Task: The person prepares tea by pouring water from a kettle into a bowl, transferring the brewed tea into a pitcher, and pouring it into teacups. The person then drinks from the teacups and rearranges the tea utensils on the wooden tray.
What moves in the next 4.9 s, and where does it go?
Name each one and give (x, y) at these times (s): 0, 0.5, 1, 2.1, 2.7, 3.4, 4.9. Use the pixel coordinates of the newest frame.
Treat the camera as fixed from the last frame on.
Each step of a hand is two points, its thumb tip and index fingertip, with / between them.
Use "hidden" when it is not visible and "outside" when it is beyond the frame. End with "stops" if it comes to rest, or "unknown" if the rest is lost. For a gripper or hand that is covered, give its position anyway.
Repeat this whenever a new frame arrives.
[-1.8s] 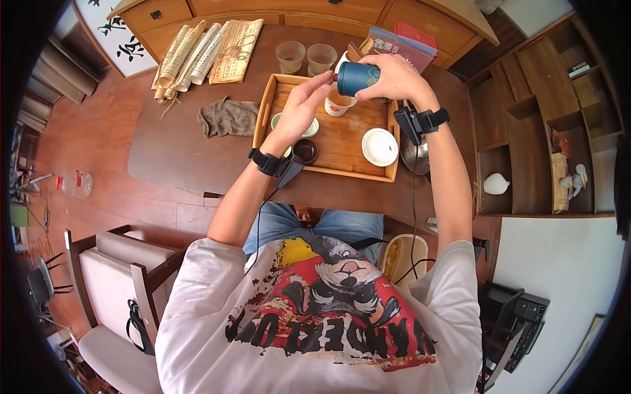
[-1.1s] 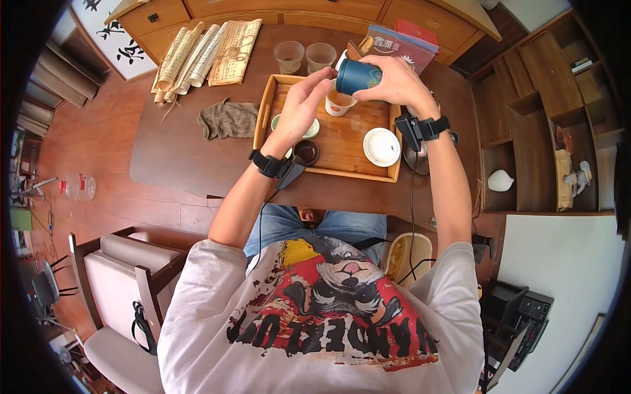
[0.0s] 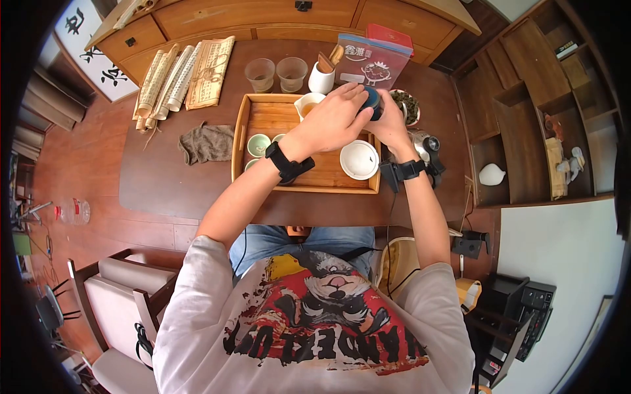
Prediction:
blue teapot with red knob: (372, 102) (366, 106) (365, 106) (358, 109) stops
white tea pitcher: (309, 105) (309, 105) (309, 105) (309, 105) (314, 110) (308, 117) (281, 134)
left hand: (369, 112)/(368, 94) (369, 124)/(369, 105) (364, 122)/(365, 103) (268, 137)/(262, 114) (260, 151)/(252, 126) (289, 157)/(277, 125) (272, 156)/(247, 114)
right hand: (353, 118)/(367, 94) (350, 120)/(364, 99) (349, 120)/(363, 95) (301, 131)/(338, 106) (299, 124)/(320, 104) (295, 132)/(315, 110) (287, 155)/(293, 120)

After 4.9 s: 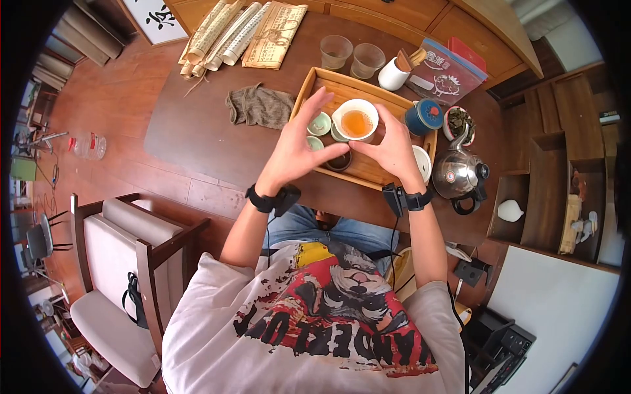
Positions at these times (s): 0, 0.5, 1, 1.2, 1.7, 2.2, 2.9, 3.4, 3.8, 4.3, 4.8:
white tea pitcher: (356, 120) (351, 120) (350, 116) (350, 117) (348, 117) (347, 116) (367, 112) (374, 126) stops
left hand: (340, 140)/(323, 88) (324, 85)/(346, 92) (325, 78)/(348, 90) (323, 78)/(347, 90) (321, 78)/(345, 90) (320, 80)/(344, 89) (347, 84)/(363, 80) (339, 95)/(354, 89) (340, 103)/(352, 97) (351, 102)/(364, 100) (352, 102)/(365, 101)
right hand: (351, 142)/(364, 108) (349, 141)/(359, 106) (351, 137)/(358, 103) (352, 138)/(357, 103) (352, 137)/(357, 101) (351, 136)/(355, 100) (361, 133)/(374, 99) (372, 148)/(380, 111) (372, 149)/(378, 114) stops

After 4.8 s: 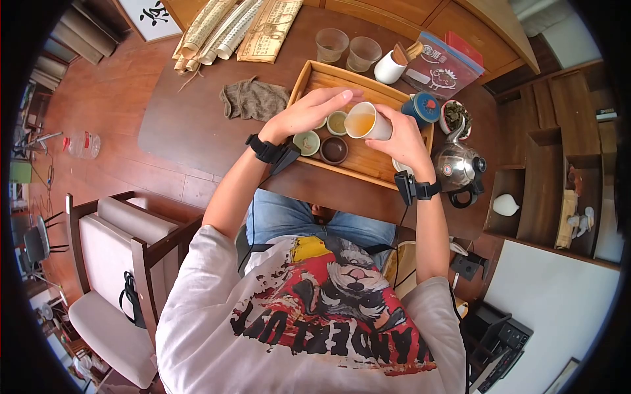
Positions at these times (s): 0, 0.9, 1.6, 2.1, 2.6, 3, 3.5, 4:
white tea pitcher: (367, 121) (358, 116) (333, 128) (333, 132) (334, 132) (335, 124) (357, 130) (363, 144)
left hand: (349, 94)/(362, 93) (342, 92)/(357, 89) (308, 106)/(326, 97) (309, 109)/(328, 102) (309, 110)/(327, 102) (314, 107)/(332, 97) (339, 116)/(354, 103) (345, 127)/(359, 117)
right hand: (368, 142)/(372, 108) (359, 138)/(366, 103) (341, 148)/(336, 111) (340, 150)/(333, 115) (341, 151)/(334, 116) (341, 147)/(341, 109) (360, 151)/(363, 112) (366, 164)/(367, 128)

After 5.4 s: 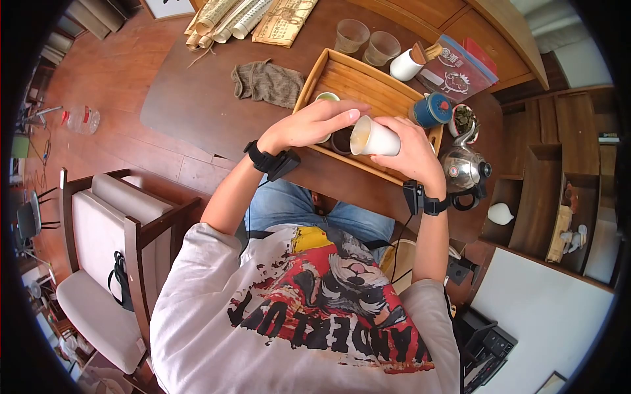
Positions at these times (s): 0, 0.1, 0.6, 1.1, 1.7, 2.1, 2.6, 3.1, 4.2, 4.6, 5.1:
white tea pitcher: (374, 137) (374, 137) (373, 136) (370, 109) (356, 100) (355, 100) (352, 99) (385, 87) (373, 23) (365, 19) (391, 65)
left hand: (358, 115)/(368, 110) (358, 115)/(368, 110) (357, 113)/(369, 108) (351, 90)/(367, 84) (332, 75)/(346, 74) unknown
right hand: (376, 157)/(377, 123) (376, 157)/(377, 123) (376, 156)/(376, 121) (371, 133)/(379, 96) (354, 120)/(359, 88) (352, 121)/(356, 88) (351, 121)/(355, 87) (376, 110)/(393, 74) (384, 33)/(372, 9) (383, 23)/(363, 4) (378, 78)/(404, 55)

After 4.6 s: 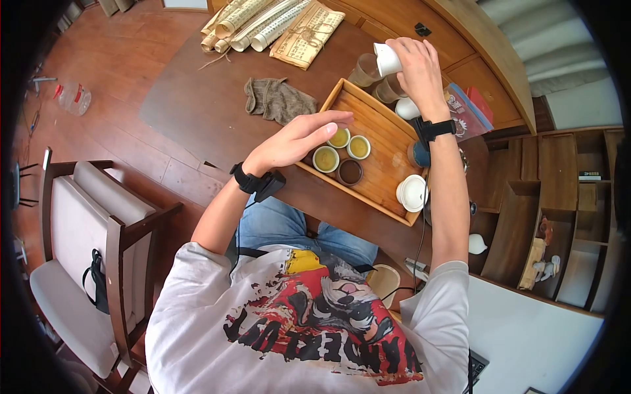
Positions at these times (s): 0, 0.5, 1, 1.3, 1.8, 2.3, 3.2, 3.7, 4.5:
white tea pitcher: (388, 59) (406, 109) (395, 130) (403, 135) (407, 137) stops
pale green teacup: (359, 147) (359, 147) (359, 147) (359, 147) (359, 147) (359, 147) (359, 147) (359, 148) (369, 133)
left hand: (335, 127)/(349, 115) (364, 139)/(370, 111) (399, 136)/(391, 127) (401, 128)/(397, 126) (408, 125)/(403, 125) (406, 131)/(405, 133) (354, 149)/(368, 125) (350, 152)/(383, 129) (359, 137)/(384, 110)
right hand: (403, 66)/(391, 44) (392, 119)/(419, 101) (381, 135)/(404, 129) (386, 139)/(406, 132) (386, 155)/(412, 141) (389, 156)/(412, 144) (369, 181)/(377, 162) (365, 179)/(373, 159) (367, 167)/(370, 148)

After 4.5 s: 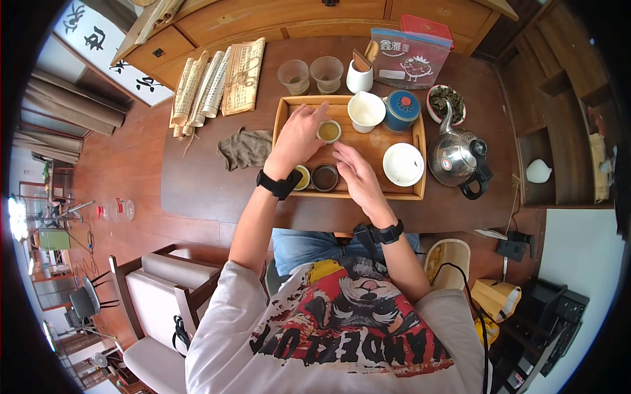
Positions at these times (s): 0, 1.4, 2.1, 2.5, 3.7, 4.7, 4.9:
pale green teacup: (328, 131) (334, 118) stops
pale green teacup: (297, 151) (297, 151) (298, 149) (296, 141) stops
dark brown teacup: (324, 178) (324, 178) (324, 178) (324, 178) (324, 178) (358, 178) (358, 178)
left hand: (321, 140)/(326, 103) (299, 157)/(296, 120) (299, 161)/(283, 130) (296, 152)/(281, 122) (317, 190)/(319, 150) (347, 192)/(352, 152) (346, 191)/(351, 151)
right hand: (338, 164)/(336, 144) (339, 167)/(339, 146) (318, 163)/(318, 145) (315, 159)/(314, 140) (347, 183)/(344, 161) (366, 193)/(372, 166) (366, 195)/(373, 167)

